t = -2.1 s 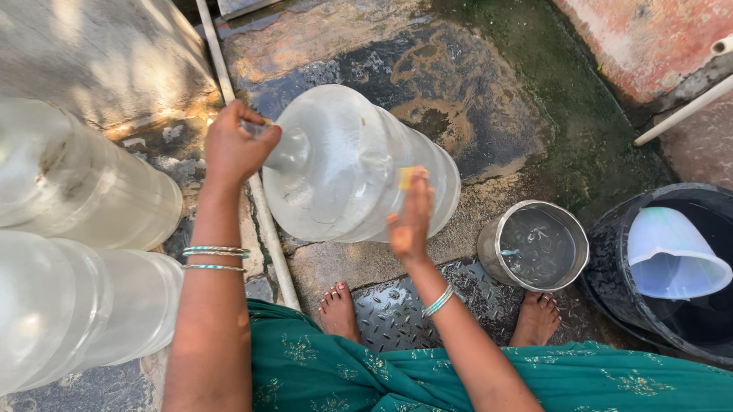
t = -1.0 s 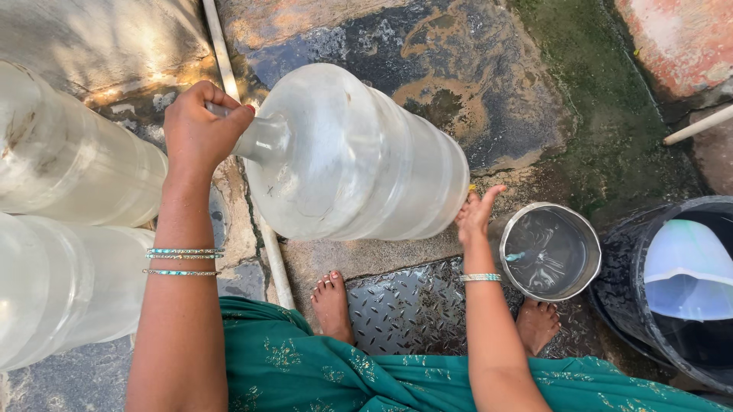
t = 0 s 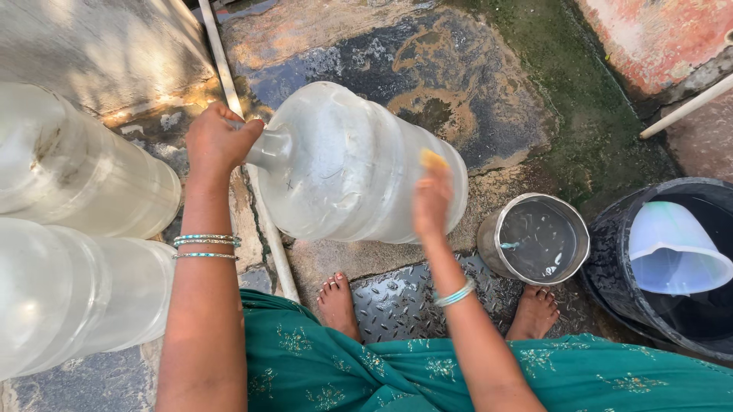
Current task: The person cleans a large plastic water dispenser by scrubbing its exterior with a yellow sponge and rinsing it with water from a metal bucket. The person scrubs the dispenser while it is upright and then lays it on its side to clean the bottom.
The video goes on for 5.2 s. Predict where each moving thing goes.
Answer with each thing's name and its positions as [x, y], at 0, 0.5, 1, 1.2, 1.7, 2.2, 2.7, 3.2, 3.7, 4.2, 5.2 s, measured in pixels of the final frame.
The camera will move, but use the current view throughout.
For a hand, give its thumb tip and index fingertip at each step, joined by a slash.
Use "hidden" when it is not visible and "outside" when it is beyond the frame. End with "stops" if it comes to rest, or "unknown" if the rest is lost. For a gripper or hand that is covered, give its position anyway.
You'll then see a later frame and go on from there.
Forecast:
large clear plastic water jug: [355, 166] [356, 159] [356, 158] [354, 155] [351, 151] [354, 155] [352, 157] [350, 155] [352, 155] [362, 156] [357, 143]
yellow sponge: [433, 161] [451, 178] [341, 183] [444, 175] [371, 179] [531, 195] [511, 185] [424, 158] [368, 136] [314, 193] [388, 182]
left hand: [259, 122]/[235, 124] [265, 117]/[239, 119] [263, 116]/[236, 118] [261, 115]/[236, 117] [253, 114]/[228, 118] [261, 116]/[235, 120] [277, 116]/[237, 96] [287, 120]/[262, 111] [304, 112]/[277, 102] [303, 112]/[278, 105] [275, 114]/[250, 108]
right hand: [423, 179]/[433, 155] [436, 200]/[453, 179] [327, 232]/[340, 197] [413, 201]/[438, 173] [356, 221]/[376, 183] [522, 196]/[531, 189] [519, 178]/[522, 172] [411, 180]/[419, 152] [349, 189]/[349, 151] [306, 256]/[303, 198] [376, 227]/[391, 187]

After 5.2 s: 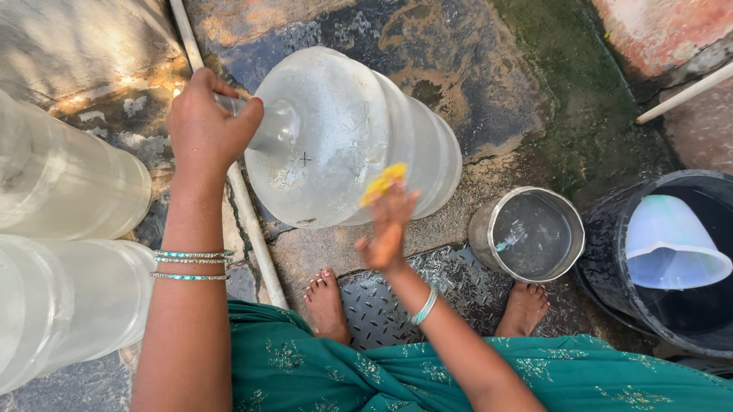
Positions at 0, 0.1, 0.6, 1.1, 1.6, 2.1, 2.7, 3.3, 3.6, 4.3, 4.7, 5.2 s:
large clear plastic water jug: [349, 141] [348, 139] [347, 156] [341, 159] [345, 147] [343, 155] [344, 148] [345, 144] [341, 151] [339, 154] [332, 159] [323, 164]
yellow sponge: [384, 183] [440, 162] [407, 166] [364, 172] [414, 141] [447, 160] [463, 174] [433, 177] [420, 173] [384, 158] [385, 162] [343, 116]
left hand: [256, 106]/[227, 100] [254, 106]/[225, 100] [244, 108]/[218, 115] [230, 114]/[203, 127] [266, 103]/[252, 86] [261, 113]/[246, 103] [248, 110]/[228, 106] [245, 108]/[228, 106] [241, 105]/[228, 105] [239, 111]/[224, 111] [251, 112]/[234, 110] [251, 112]/[232, 110]
right hand: [370, 233]/[387, 189] [419, 192]/[436, 166] [491, 175]/[467, 178] [362, 222]/[381, 169] [414, 185]/[422, 148] [438, 177]/[451, 149] [469, 176]/[463, 162] [401, 212]/[429, 181] [479, 197]/[439, 192] [373, 221]/[389, 163] [367, 237]/[388, 172] [337, 191]/[343, 124]

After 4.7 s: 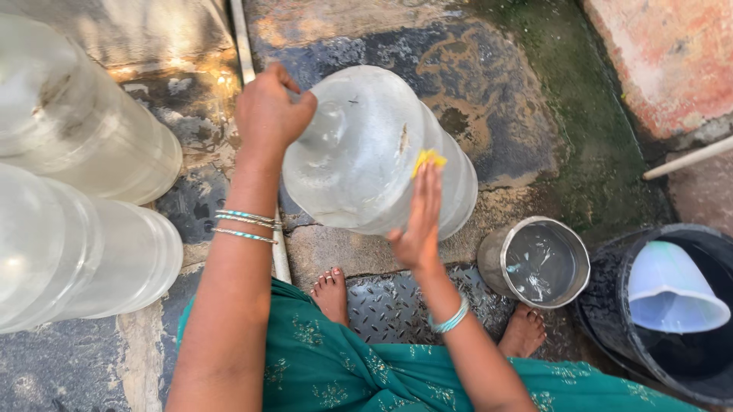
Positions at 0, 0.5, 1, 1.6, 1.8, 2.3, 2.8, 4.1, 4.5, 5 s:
large clear plastic water jug: [376, 153] [370, 155] [369, 168] [377, 173] [377, 167] [374, 169] [387, 155] [374, 155] stops
yellow sponge: [427, 161] [403, 111] [404, 94] [410, 103] [389, 146] [447, 185] [415, 169] hidden [453, 165] [468, 171]
left hand: [309, 99]/[294, 96] [313, 99]/[296, 94] [346, 105]/[328, 91] [360, 112]/[338, 94] [355, 106]/[335, 94] [331, 113]/[312, 100] [313, 106]/[299, 96] [283, 104]/[271, 101] [281, 101]/[263, 103] [283, 106]/[265, 104]
right hand: [402, 229]/[426, 172] [388, 178]/[399, 120] [388, 135]/[393, 99] [385, 151]/[398, 108] [339, 214]/[364, 152] [426, 230]/[445, 189] [406, 238]/[421, 178] [500, 207]/[459, 207] [449, 192]/[450, 165] [460, 173]/[466, 156]

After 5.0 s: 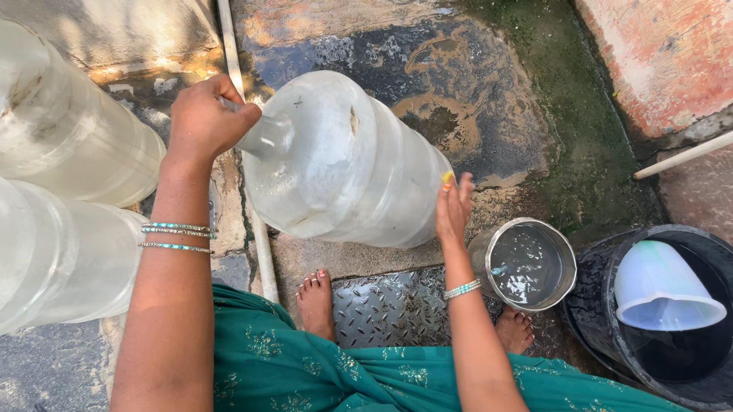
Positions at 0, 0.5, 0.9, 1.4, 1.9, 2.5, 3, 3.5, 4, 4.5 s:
large clear plastic water jug: [344, 161] [348, 158] [348, 156] [348, 158] [336, 170] [337, 182] [346, 173] [350, 177] [360, 177] [347, 171]
yellow sponge: [448, 177] [435, 179] [382, 190] [459, 204] [452, 213] [377, 110] [374, 160] [357, 193] [292, 200] [440, 185]
left hand: [254, 110]/[236, 109] [263, 106]/[247, 103] [267, 100]/[247, 99] [260, 101]/[244, 97] [236, 97]/[216, 107] [280, 115]/[270, 96] [290, 111]/[271, 99] [299, 106]/[280, 98] [307, 106]/[290, 97] [294, 104]/[279, 94]
right hand: [438, 180]/[446, 162] [421, 201]/[438, 177] [367, 236]/[385, 196] [470, 220]/[457, 206] [483, 216]/[450, 211] [405, 138]/[387, 104] [340, 222]/[372, 160] [314, 254]/[353, 190] [267, 261]/[277, 197] [435, 200]/[442, 172]

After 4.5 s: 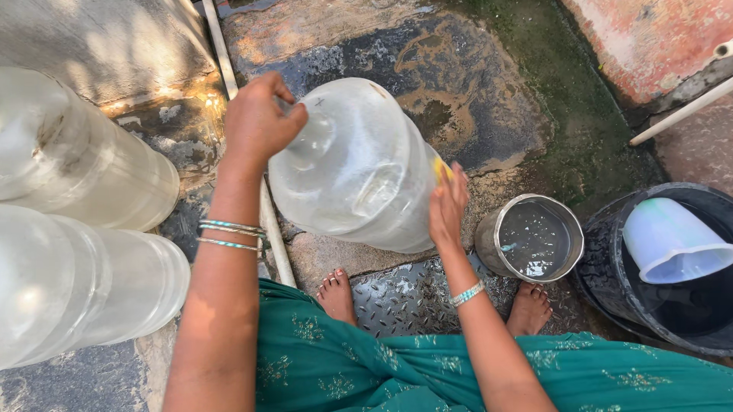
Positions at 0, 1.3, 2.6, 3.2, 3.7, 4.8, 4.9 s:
large clear plastic water jug: [355, 165] [359, 157] [352, 156] [350, 150] [344, 164] [351, 163] [353, 161]
yellow sponge: [442, 169] [426, 172] [462, 197] [441, 182] [451, 206] [523, 208] [549, 226]
left hand: [300, 109]/[286, 103] [266, 110]/[251, 107] [258, 110]/[250, 104] [259, 112]/[241, 111] [238, 118]/[221, 127] [257, 112]/[233, 113] [259, 111]/[237, 113]
right hand: [439, 183]/[443, 158] [414, 206]/[429, 178] [462, 195]/[448, 190] [425, 201]/[439, 182] [481, 197]/[441, 198] [527, 196]/[526, 194] [547, 208]/[546, 209]

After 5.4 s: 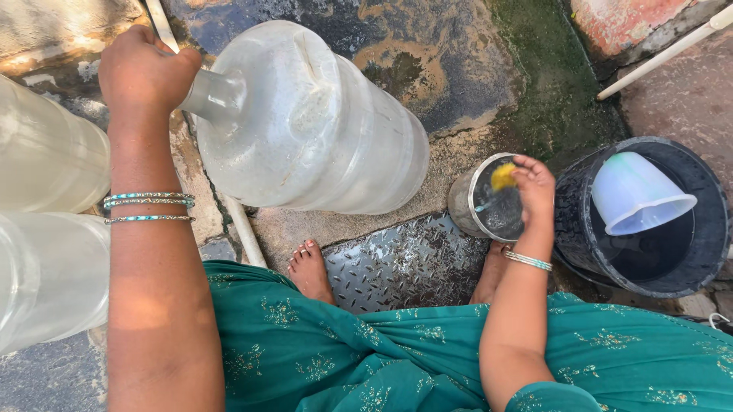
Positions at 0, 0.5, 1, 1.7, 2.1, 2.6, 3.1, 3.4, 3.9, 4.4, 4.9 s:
yellow sponge: [503, 176] [497, 139] [350, 112] [403, 129] [365, 118] [355, 119] [306, 122] [408, 129] [383, 120] [348, 106] [330, 119]
left hand: [192, 58]/[165, 61] [196, 57]/[172, 57] [197, 61]/[171, 62] [197, 63]/[176, 61] [199, 64]/[179, 64] [188, 62]/[164, 64] [189, 54]/[175, 60] [202, 62]/[187, 61] [210, 59]/[175, 68] [206, 66]/[180, 68] [234, 62]/[219, 61]
right hand: [513, 173]/[516, 158] [530, 143]/[527, 106] [357, 147]/[353, 119] [408, 137]/[431, 94] [372, 119]/[378, 100] [347, 159]/[368, 123] [321, 192]/[334, 131] [404, 144]/[404, 129] [456, 145]/[427, 155] [346, 163]/[354, 118] [330, 183]/[334, 116]

